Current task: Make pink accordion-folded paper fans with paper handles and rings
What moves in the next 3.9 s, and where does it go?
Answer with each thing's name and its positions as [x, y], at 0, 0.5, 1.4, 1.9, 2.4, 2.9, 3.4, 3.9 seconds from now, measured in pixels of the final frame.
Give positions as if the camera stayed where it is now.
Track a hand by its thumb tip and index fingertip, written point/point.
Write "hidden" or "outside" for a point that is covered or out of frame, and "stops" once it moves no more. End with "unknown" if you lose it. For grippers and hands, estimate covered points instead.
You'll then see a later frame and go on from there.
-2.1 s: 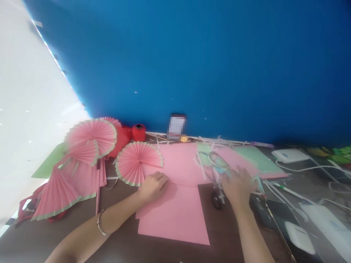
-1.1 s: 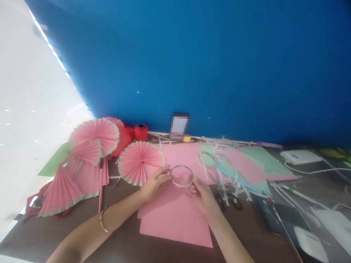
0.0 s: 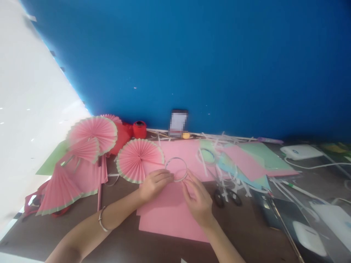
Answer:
left hand: [168, 182]/[176, 178] [169, 184]/[176, 180] [169, 186]/[177, 180] [170, 186]/[178, 180] [170, 185]/[177, 181] [169, 181]/[166, 165] [170, 172]/[173, 173] [168, 170]/[172, 168]
right hand: [185, 185]/[182, 180] [186, 184]/[182, 181] [187, 185]/[184, 180] [189, 184]/[185, 182] [200, 180]/[194, 175] [186, 180]/[187, 178] [193, 175]/[188, 177] [197, 177]/[196, 178]

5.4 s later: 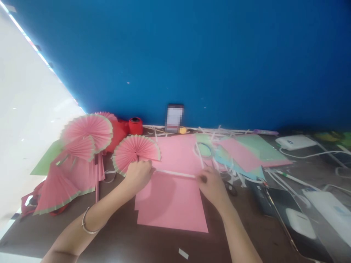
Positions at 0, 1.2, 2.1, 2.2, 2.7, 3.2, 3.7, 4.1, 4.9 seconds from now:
thin roll of double-sided tape: [144, 165] [158, 153] [160, 157] [159, 156] [158, 157] [186, 155] stops
narrow rolled pink paper handle: hidden hidden hidden hidden hidden hidden [180, 170] [178, 164] [169, 167]
white strip of tape with backing: [175, 174] hidden hidden hidden hidden [216, 162] [205, 173] [187, 164] hidden
left hand: [152, 167]/[148, 168] [153, 167]/[161, 169] [162, 168]/[162, 173] [161, 167]/[160, 175] [162, 168]/[150, 177] [175, 162]/[180, 164] [165, 168]/[164, 169] [170, 169]/[175, 169] [167, 169]/[165, 162]
right hand: [199, 176]/[198, 180] [173, 166]/[170, 170] [174, 168]/[167, 171] [174, 168]/[167, 172] [173, 169]/[166, 172] [219, 170]/[216, 170] [204, 172]/[204, 175] [185, 166]/[188, 164] [169, 169]/[169, 169]

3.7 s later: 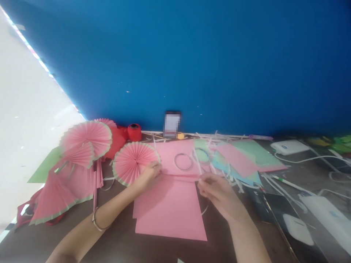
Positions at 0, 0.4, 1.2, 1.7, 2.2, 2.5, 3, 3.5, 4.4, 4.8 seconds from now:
narrow rolled pink paper handle: [178, 176] [175, 170] [167, 173] [167, 171] [167, 172] [167, 172] [168, 173] [169, 172] [168, 168] [167, 169]
white strip of tape with backing: [201, 179] [185, 171] hidden hidden hidden hidden [168, 174] [169, 173] [167, 170] [166, 169]
left hand: [163, 174]/[163, 175] [168, 175]/[173, 175] [165, 175]/[163, 168] [165, 176]/[162, 169] [164, 175]/[162, 169] [163, 173]/[161, 170] [162, 172]/[157, 170] [162, 172]/[157, 170] [163, 171]/[162, 165] [160, 167]/[166, 168]
right hand: [201, 179]/[201, 182] [183, 173]/[185, 170] [167, 175]/[167, 175] [167, 174]/[168, 168] [168, 174]/[168, 169] [166, 174]/[167, 169] [173, 173]/[176, 176] [176, 171]/[178, 173] [172, 168]/[170, 170] [165, 168]/[166, 166]

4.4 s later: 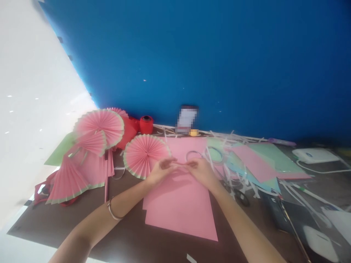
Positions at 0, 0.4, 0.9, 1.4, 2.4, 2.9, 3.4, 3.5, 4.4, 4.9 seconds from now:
narrow rolled pink paper handle: [181, 165] [180, 165] [179, 163] [179, 163] [174, 161] [174, 162] [174, 163] [175, 164] [179, 165] [181, 164]
left hand: [177, 167]/[175, 161] [174, 162]/[179, 164] [170, 159]/[174, 160] [170, 159]/[174, 160] [170, 159]/[173, 157] [171, 159]/[174, 158] [170, 159]/[174, 158] [171, 160]/[175, 159] [169, 158]/[174, 162] [173, 162]/[176, 167]
right hand: [185, 166]/[183, 167] [178, 164]/[179, 163] [186, 165]/[187, 170] [186, 164]/[190, 166] [181, 161]/[182, 162] [182, 160]/[186, 162] [187, 159]/[188, 163] [183, 161]/[184, 166] [201, 164]/[200, 172] [204, 162]/[206, 160]

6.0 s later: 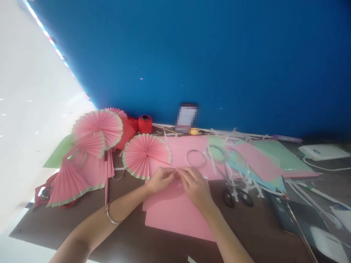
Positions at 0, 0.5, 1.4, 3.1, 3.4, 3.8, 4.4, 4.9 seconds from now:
left hand: [179, 172]/[185, 177] [177, 175]/[178, 183] [178, 173]/[178, 182] [170, 161]/[174, 165] [173, 164]/[177, 169] [177, 169]/[181, 173] [176, 167]/[181, 171] [174, 166]/[178, 174]

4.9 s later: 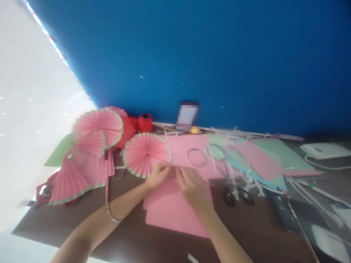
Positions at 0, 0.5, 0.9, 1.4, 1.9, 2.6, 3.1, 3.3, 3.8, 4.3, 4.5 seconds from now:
narrow rolled pink paper handle: [182, 171] [180, 167] [180, 166] [180, 169] [179, 168] stops
left hand: [175, 165]/[178, 173] [171, 159]/[175, 166] [173, 162]/[176, 163] [177, 168]/[179, 170] [177, 166]/[177, 171] [177, 167]/[176, 167] [176, 165]/[175, 168] [175, 164]/[175, 167] [175, 164]/[174, 163] [177, 167]/[177, 165] [176, 165]/[177, 162]
right hand: [181, 174]/[173, 168] [185, 170]/[180, 164] [184, 170]/[181, 163] [179, 172]/[175, 167] [179, 169]/[174, 173] [178, 173]/[179, 172] [179, 172]/[179, 171] [180, 171]/[180, 172] [180, 175]/[181, 168] [180, 173]/[181, 174] [180, 172]/[181, 174]

